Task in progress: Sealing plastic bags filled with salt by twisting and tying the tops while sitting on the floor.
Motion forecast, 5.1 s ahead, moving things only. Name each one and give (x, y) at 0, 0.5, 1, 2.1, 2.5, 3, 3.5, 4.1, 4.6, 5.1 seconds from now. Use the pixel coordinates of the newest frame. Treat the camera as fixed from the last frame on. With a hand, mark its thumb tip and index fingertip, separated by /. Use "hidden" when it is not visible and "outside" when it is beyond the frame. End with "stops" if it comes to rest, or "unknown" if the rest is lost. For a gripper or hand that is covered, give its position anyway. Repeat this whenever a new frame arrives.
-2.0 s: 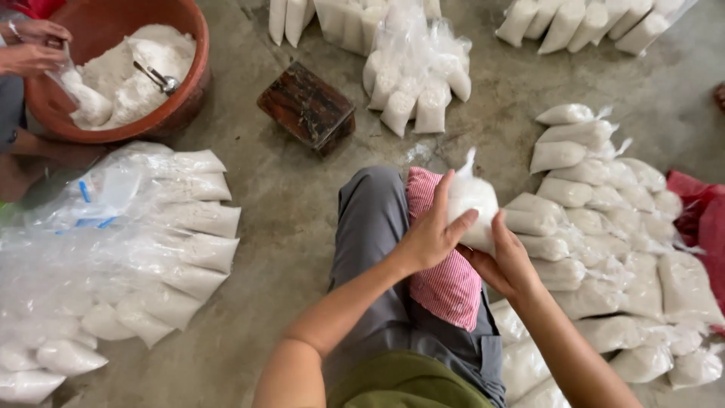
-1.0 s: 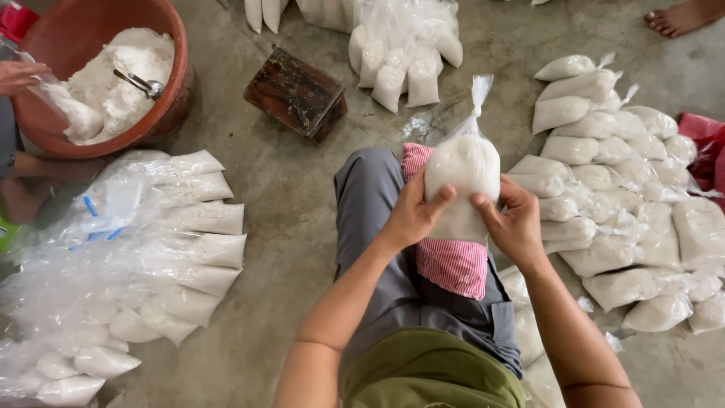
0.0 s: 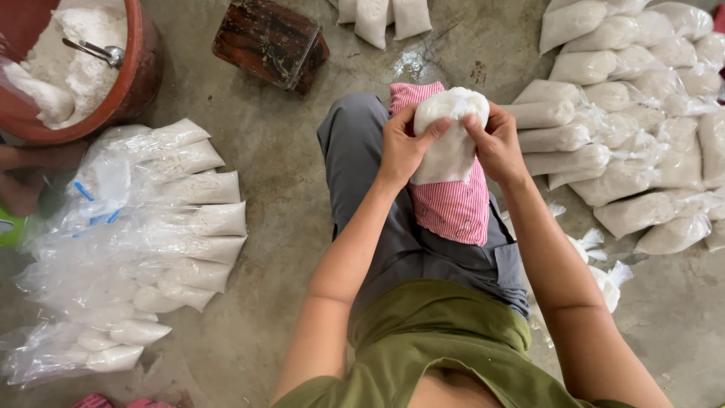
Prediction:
plump tied plastic bag of salt: (449, 134) (426, 129) (422, 165) (547, 309) stops
clear plastic bag of salt: outside outside outside outside outside outside outside outside (446, 124) (418, 162)
left hand: (457, 124)/(442, 116) (453, 129)/(427, 120) (452, 163)/(437, 147) (432, 96)/(433, 93) (359, 56)/(364, 65) (357, 28)/(356, 34) (360, 5)/(359, 10) (468, 31)/outside (457, 167)/(446, 96) (435, 183)/(412, 133)
right hand: (463, 110)/(462, 118) (446, 98)/(445, 123) (475, 165)/(477, 122) (586, 326)/(602, 336) (661, 50)/(671, 41) outside outside outside (467, 101)/(469, 91) (442, 154)/(440, 145)

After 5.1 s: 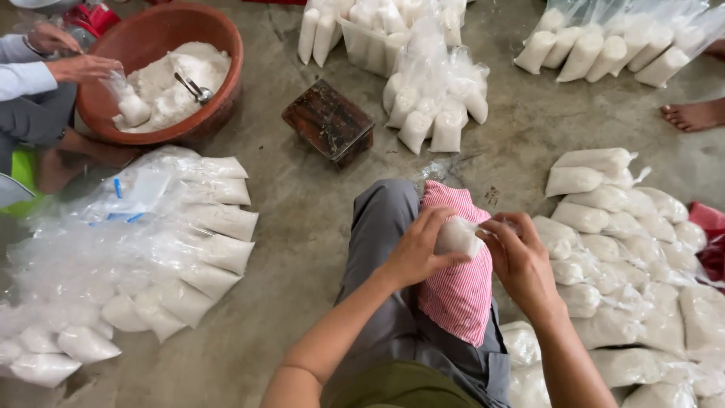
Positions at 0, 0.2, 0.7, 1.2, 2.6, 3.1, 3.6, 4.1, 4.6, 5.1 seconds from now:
clear plastic bag of salt: (457, 238) (465, 245) (466, 248) (466, 251) (477, 244) (489, 245) (469, 235) (479, 247) (474, 253) (486, 247)
left hand: (469, 259)/(458, 213) (468, 231)/(480, 217) (479, 232)/(488, 230) (490, 222)/(483, 229) (483, 230)/(493, 222) (498, 233)/(506, 227) (486, 230)/(495, 223) (482, 230)/(484, 228) (469, 232)/(472, 239) (475, 223)/(475, 231)
right hand: (483, 234)/(482, 226) (480, 228)/(478, 220) (493, 226)/(495, 218) (498, 223)/(501, 212) (490, 230)/(493, 204) (501, 238)/(499, 220) (491, 224)/(489, 220) (494, 232)/(494, 229) (488, 245)/(490, 242) (493, 236)/(499, 233)

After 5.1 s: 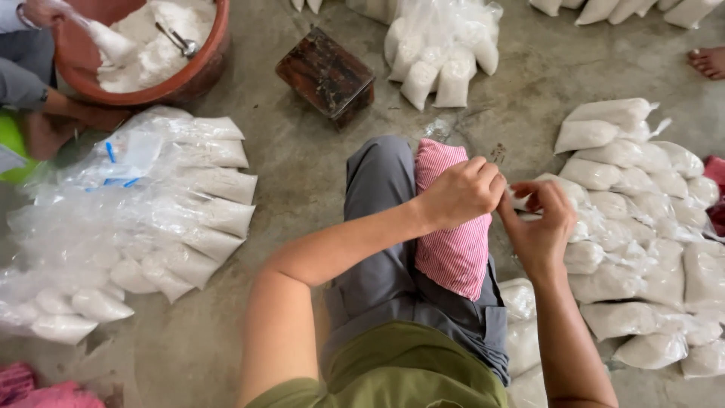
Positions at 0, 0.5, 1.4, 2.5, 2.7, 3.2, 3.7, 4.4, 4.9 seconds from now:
clear plastic bag of salt: (498, 202) (490, 206) (503, 203) (513, 205) (509, 210) (508, 207) (505, 208) (506, 202) (509, 203)
left hand: (490, 175)/(489, 184) (516, 177)/(511, 191) (515, 172)/(521, 171) (527, 184)/(528, 182) (526, 183)/(522, 185) (536, 195)/(529, 193) (522, 177)/(518, 178) (526, 183)/(526, 182) (528, 179)/(534, 182)
right hand: (507, 190)/(514, 187) (520, 189)/(528, 191) (519, 182)/(527, 176) (531, 193)/(534, 194) (530, 193)/(535, 198) (524, 198)/(527, 197) (523, 191)/(528, 196) (524, 185)/(525, 188) (525, 184)/(527, 180)

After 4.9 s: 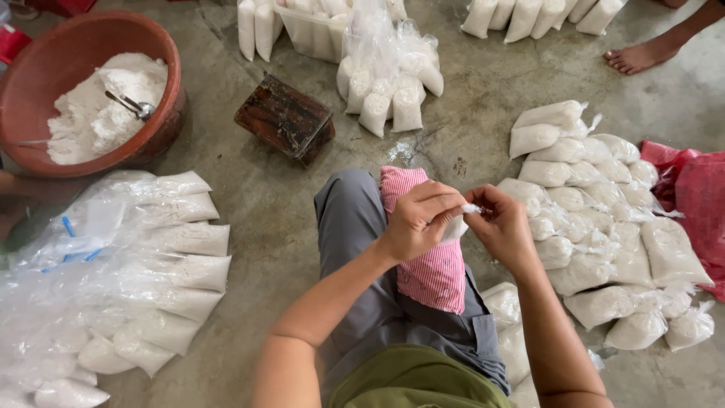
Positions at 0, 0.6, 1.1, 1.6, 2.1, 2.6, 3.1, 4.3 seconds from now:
clear plastic bag of salt: (452, 228) (448, 227) (437, 237) (430, 224) (422, 216) (423, 241) (418, 247) (423, 229)
left hand: (461, 205)/(466, 208) (456, 228)/(455, 212) (453, 243)/(447, 209) (439, 251)/(428, 213) (432, 234)/(419, 194) (435, 229)/(427, 225) (433, 196)/(445, 200) (429, 260)/(418, 200)
right hand: (464, 208)/(464, 204) (466, 193)/(473, 186) (438, 235)/(446, 223) (425, 201)/(440, 207) (434, 206)/(441, 209) (426, 235)/(440, 237) (454, 229)/(453, 202) (427, 220)/(439, 210)

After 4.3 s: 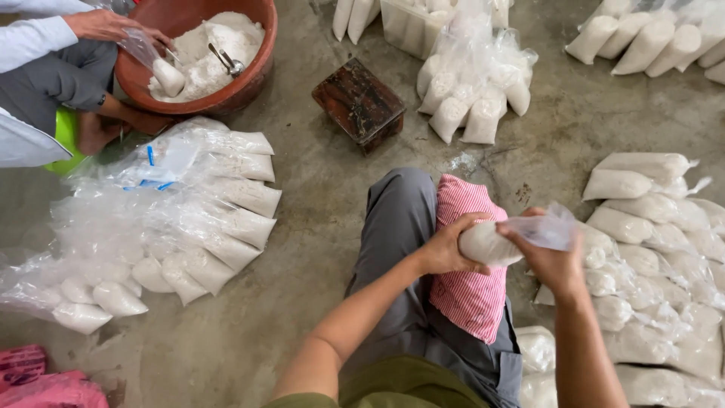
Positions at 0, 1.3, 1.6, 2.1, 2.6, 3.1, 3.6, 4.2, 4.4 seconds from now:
clear plastic bag of salt: (489, 243) (514, 219) (519, 244) (528, 242) (529, 229) (539, 239) (522, 269) (535, 234) (524, 232)
left hand: (488, 276)/(491, 213) (497, 220)/(490, 188) (477, 270)/(502, 233) (495, 276)/(507, 235) (498, 263)/(507, 219) (505, 278)/(521, 211) (565, 267)/(566, 239) (556, 228)/(556, 217) (528, 223)/(526, 228)
right hand: (497, 235)/(513, 228) (545, 167)/(553, 185) (550, 167)/(556, 187) (565, 174)/(588, 136) (624, 178)/(631, 142) (560, 224)/(568, 209) (481, 230)/(462, 229) (706, 142)/(687, 153) (703, 145)/(694, 149)

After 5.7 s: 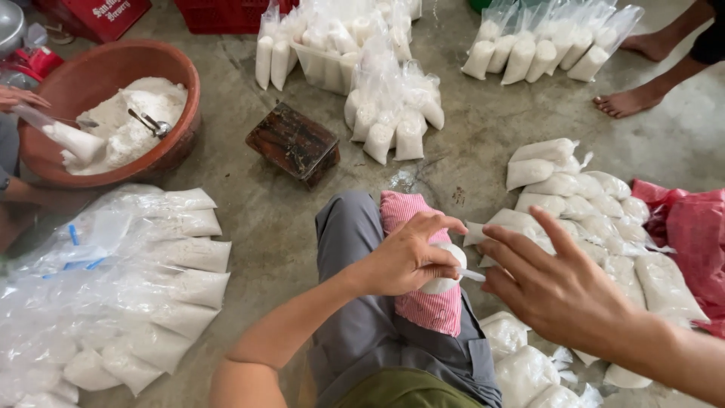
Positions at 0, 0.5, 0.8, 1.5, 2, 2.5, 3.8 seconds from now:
clear plastic bag of salt: (443, 269) (457, 270) (497, 353) (395, 230) (420, 234) (421, 231) (427, 231)
left hand: (454, 275)/(457, 271) (454, 257)/(466, 251) (560, 305)/(576, 299) (421, 195)/(417, 190) (429, 223)/(423, 220) (431, 204)/(423, 203) (426, 217)/(430, 214)
right hand: (492, 289)/(498, 270) (503, 274)/(510, 283) (628, 305)/(642, 277) (435, 190)/(420, 216) (433, 200)/(432, 225) (434, 202)/(429, 216) (443, 215)/(438, 208)

